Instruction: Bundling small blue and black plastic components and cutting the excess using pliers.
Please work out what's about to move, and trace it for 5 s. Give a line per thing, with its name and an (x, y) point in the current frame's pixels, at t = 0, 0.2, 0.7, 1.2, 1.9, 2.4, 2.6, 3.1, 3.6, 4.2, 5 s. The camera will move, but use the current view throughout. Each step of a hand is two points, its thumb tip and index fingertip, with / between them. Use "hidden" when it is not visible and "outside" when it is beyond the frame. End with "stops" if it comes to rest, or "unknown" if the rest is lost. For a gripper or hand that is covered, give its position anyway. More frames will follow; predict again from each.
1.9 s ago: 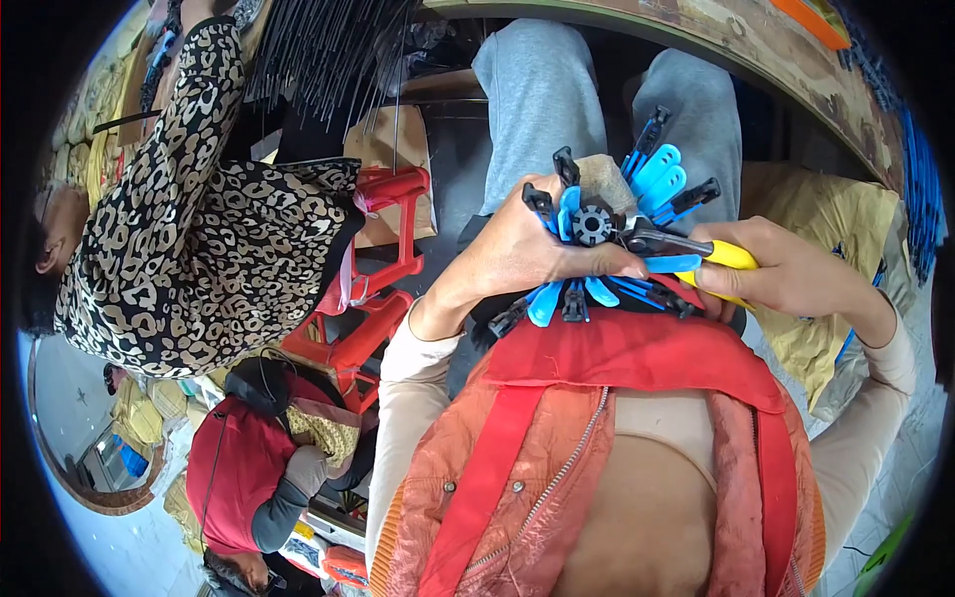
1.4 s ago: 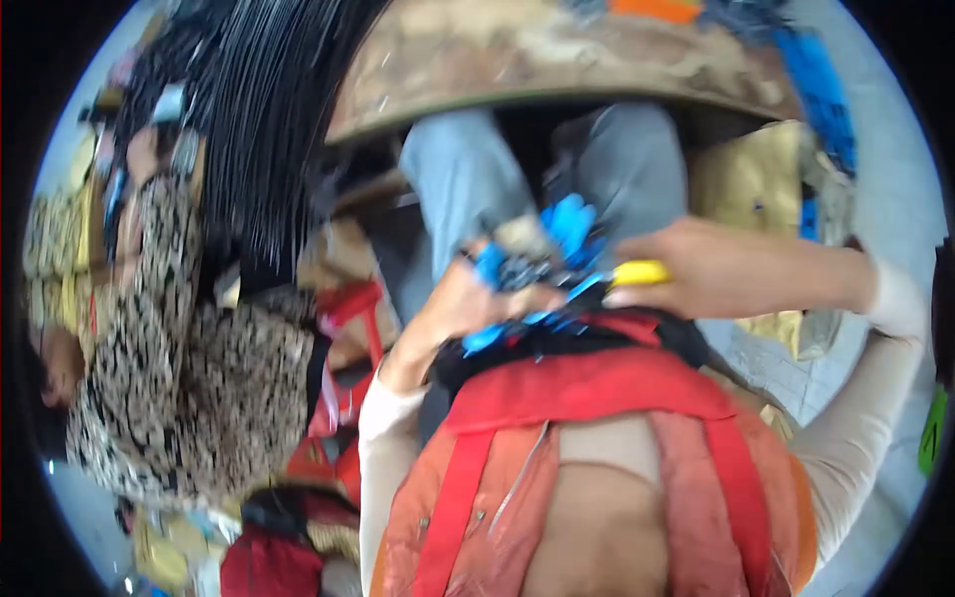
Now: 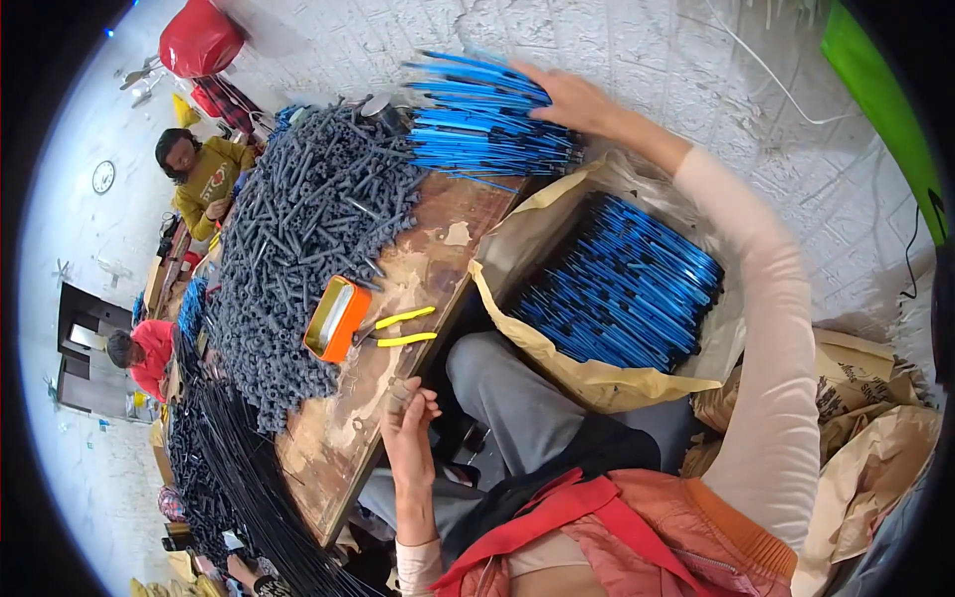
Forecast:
blue and black rib assembly with gray hub: (492, 90) (494, 108) (511, 117) stops
open paper sack of blue ribs: (612, 284) (612, 284) (612, 284) (612, 293) (612, 291) (612, 291) (612, 291) (612, 311) (606, 293) (614, 304) (615, 301)
left hand: (418, 398)/(417, 380) (432, 418)/(432, 401) (524, 409)/(530, 394) (569, 439)/(569, 415) (579, 442)/(594, 423) (568, 362)/(559, 331) (541, 328)/(513, 299) (542, 385)/(509, 355) (516, 358)/(510, 348) (517, 362)/(512, 349) (498, 339)/(507, 327)
right hand: (535, 116)/(513, 64) (549, 125)/(517, 88) (626, 244)/(622, 236) (626, 294)/(633, 275) (634, 299)/(632, 292) (618, 310)/(627, 308) (643, 426)/(630, 399) (670, 430)/(665, 422) (633, 425)/(626, 415) (531, 295)/(516, 298) (512, 272)/(512, 267)

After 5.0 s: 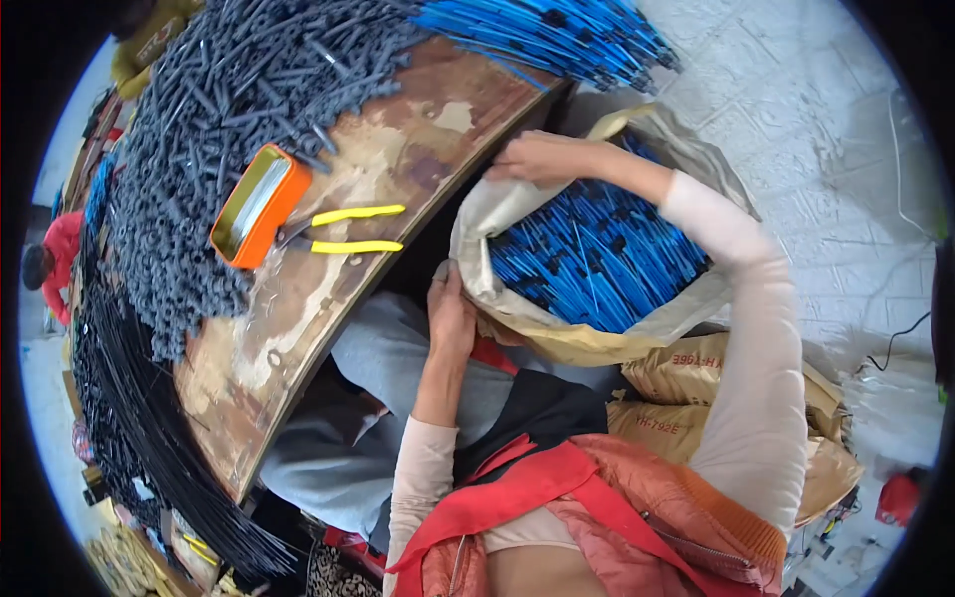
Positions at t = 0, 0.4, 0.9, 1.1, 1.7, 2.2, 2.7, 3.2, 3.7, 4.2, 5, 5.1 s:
open paper sack of blue ribs: (600, 246) (591, 249) (611, 238) (596, 232) (590, 257) (592, 259) (599, 270) (605, 245) (588, 248) (572, 247) (608, 258) (594, 253)
left hand: (459, 259)/(471, 246) (455, 257)/(460, 249) (566, 197)/(583, 162) (564, 131)/(563, 103) (555, 129)/(562, 144) (588, 129)/(583, 137) (576, 150)/(575, 168) (619, 153)/(636, 128) (711, 216)/(703, 209) (706, 229)/(692, 213) (590, 394)/(602, 386) (577, 400)/(589, 396)
right hand: (498, 182)/(496, 176) (499, 183)/(508, 174) (668, 134)/(675, 106) (658, 124)/(657, 118) (628, 133)/(627, 142) (633, 161)/(623, 158) (636, 163)/(627, 160) (730, 202)/(736, 188) (717, 263)/(708, 263) (691, 268)/(677, 258) (670, 373)/(667, 360) (646, 378)/(643, 371)

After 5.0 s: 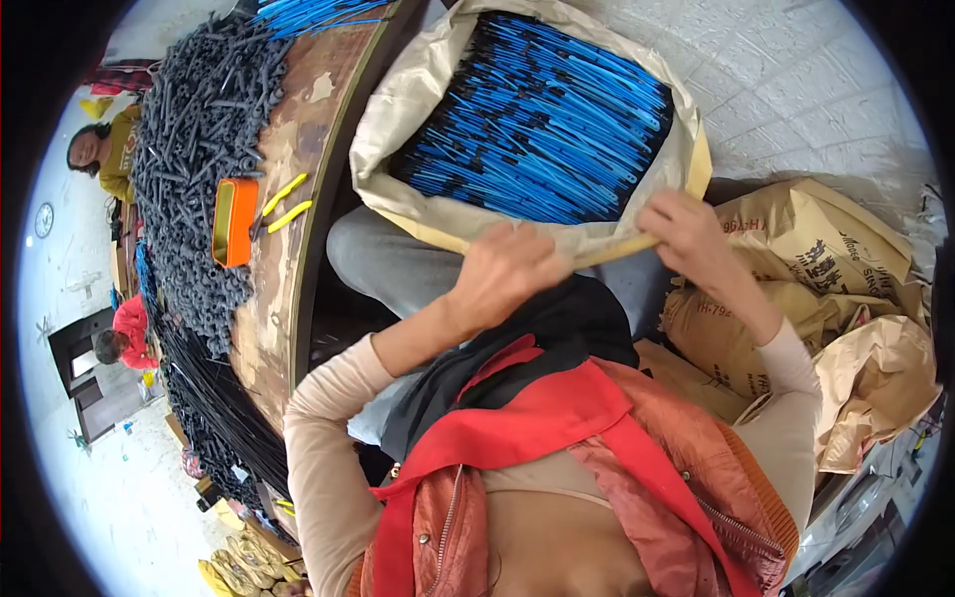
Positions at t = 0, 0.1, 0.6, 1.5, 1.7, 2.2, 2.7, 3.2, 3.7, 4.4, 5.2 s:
open paper sack of blue ribs: (533, 127) (526, 129) (520, 128) (513, 128) (515, 128) (541, 127) (536, 122) (557, 129) (540, 123) (540, 121) (545, 136)
left hand: (545, 276)/(552, 263) (549, 286)/(557, 279) (482, 230)/(478, 229) (353, 191)/(364, 174) (374, 158)/(376, 164) (391, 159)/(401, 152) (390, 158)/(391, 162) (401, 174)/(407, 165) (599, 179)/(595, 165) (633, 201)/(617, 203) (656, 54)/(644, 43)
right hand: (661, 235)/(645, 219) (643, 248)/(630, 240) (598, 272)/(588, 260) (578, 224)/(564, 218) (451, 160)/(436, 154) (408, 121)/(420, 135) (417, 109)/(434, 123) (452, 132)/(456, 133) (681, 137)/(689, 144) (692, 116)/(667, 102) (697, 110)/(684, 104)

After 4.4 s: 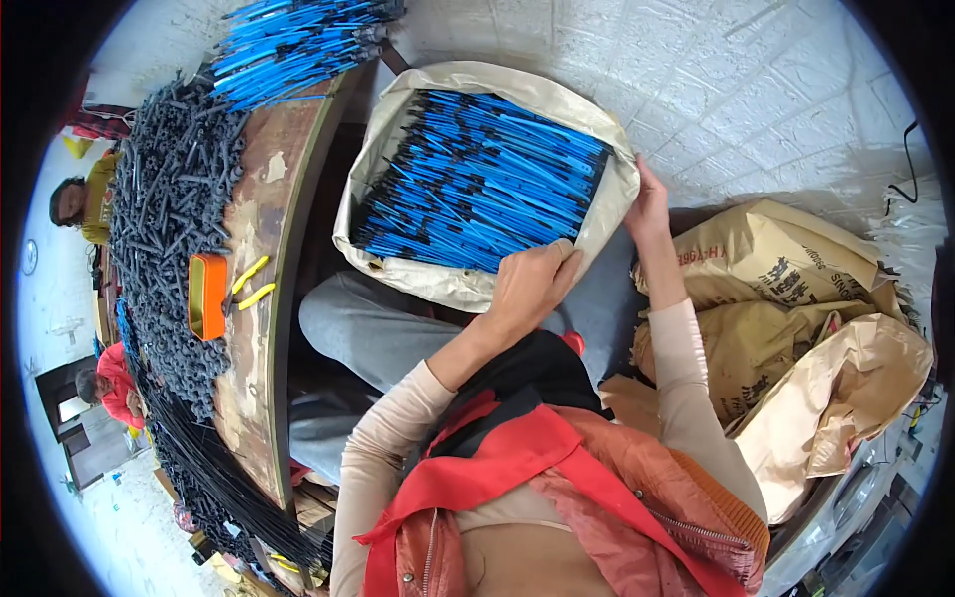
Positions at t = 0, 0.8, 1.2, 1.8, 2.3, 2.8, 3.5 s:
open paper sack of blue ribs: (485, 182) (494, 194) (480, 191) (480, 178) (455, 188) stops
left hand: (577, 259)/(561, 263) (597, 98)/(585, 87) (581, 107)/(564, 101) (475, 295)/(474, 279) (436, 354)/(439, 338) (430, 358)/(440, 350) (448, 350)/(455, 344)
right hand: (637, 157)/(611, 146) (642, 150)/(628, 145) (618, 152)/(600, 144) (634, 147)/(623, 142) (442, 264)/(427, 231) (456, 242)/(468, 218) (468, 134)/(477, 116)

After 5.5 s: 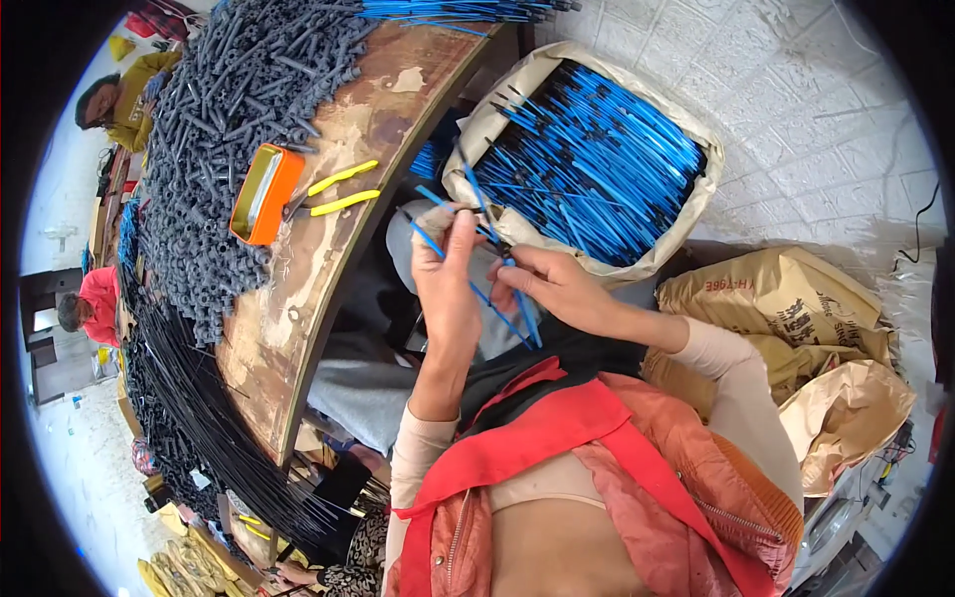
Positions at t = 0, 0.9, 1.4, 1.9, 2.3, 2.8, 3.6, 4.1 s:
bunch of loose blue and black ribs: (477, 261) (447, 280) (449, 273) (491, 273) (556, 269) (513, 262) (439, 260) (453, 235)
left hand: (460, 218)/(459, 209) (431, 245)/(440, 231) (442, 242)/(454, 229) (476, 221)/(494, 212) (527, 189)/(558, 183) (491, 213)/(500, 200) (386, 217)/(390, 197) (414, 193)/(417, 173)
right hand: (503, 279)/(503, 286) (619, 169)/(617, 165) (633, 118)/(623, 120) (701, 186)/(687, 204) (657, 240)/(641, 261) (565, 265)/(548, 293) (671, 130)/(667, 109) (575, 183)/(571, 161)

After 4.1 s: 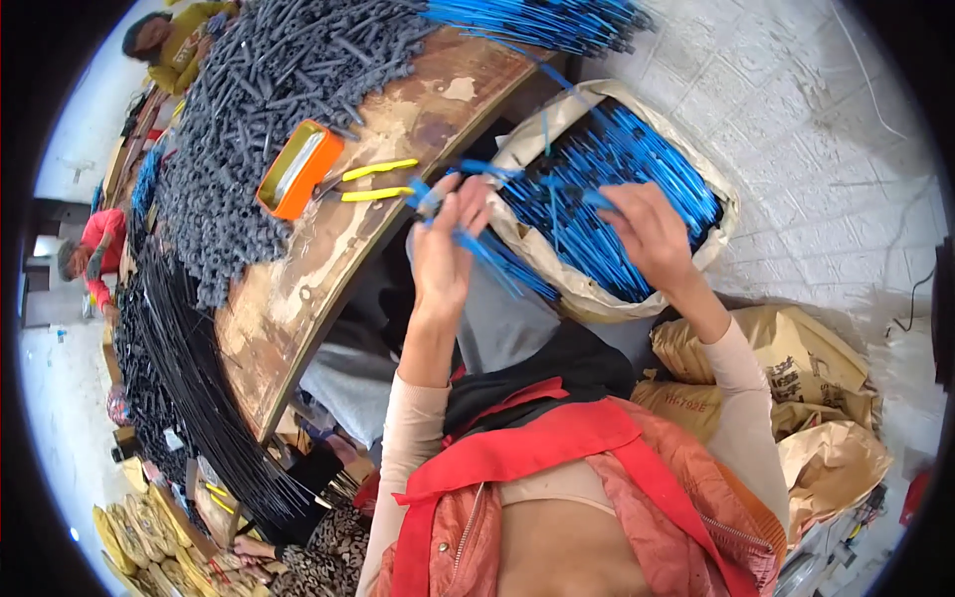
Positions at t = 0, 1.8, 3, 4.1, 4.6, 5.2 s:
bunch of loose blue and black ribs: (480, 242) (523, 278) (511, 278) (513, 268) (524, 262) (538, 276)
left hand: (452, 194)/(457, 176) (516, 239)/(510, 196) (506, 234)/(506, 219) (518, 223)/(514, 211) (531, 223)/(527, 214) (561, 267)/(566, 252)
right hand: (607, 214)/(608, 193) (544, 258)/(517, 274) (676, 160)/(671, 155) (640, 232)/(648, 231) (586, 288)/(590, 280) (648, 185)/(656, 176)

